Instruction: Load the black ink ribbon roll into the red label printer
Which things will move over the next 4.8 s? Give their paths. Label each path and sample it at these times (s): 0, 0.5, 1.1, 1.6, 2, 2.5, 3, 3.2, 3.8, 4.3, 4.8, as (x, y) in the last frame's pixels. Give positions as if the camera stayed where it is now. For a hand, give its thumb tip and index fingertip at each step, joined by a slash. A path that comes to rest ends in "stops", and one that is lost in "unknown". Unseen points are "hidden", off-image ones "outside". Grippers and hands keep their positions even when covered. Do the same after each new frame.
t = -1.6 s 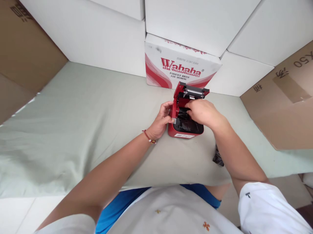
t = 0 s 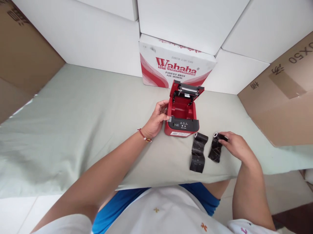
black ink ribbon roll: (217, 145) (192, 116) (181, 112) (179, 115) (179, 115) (179, 115) (179, 115) (179, 115) (179, 115) (180, 116) (213, 128)
left hand: (170, 118)/(169, 103) (170, 118)/(169, 103) (177, 126)/(178, 115) (184, 138)/(190, 133) (185, 134)/(190, 131) (183, 133)/(189, 129) (171, 118)/(167, 99) (172, 120)/(165, 95) (172, 120)/(170, 100) stops
right hand: (221, 140)/(218, 136) (195, 115)/(189, 108) (182, 109)/(179, 105) (189, 89)/(187, 80) (187, 118)/(181, 112) (190, 118)/(182, 116) (191, 129)/(183, 125) (190, 128)/(183, 126) (189, 122)/(184, 127) (185, 114)/(182, 114) (219, 126)/(219, 122)

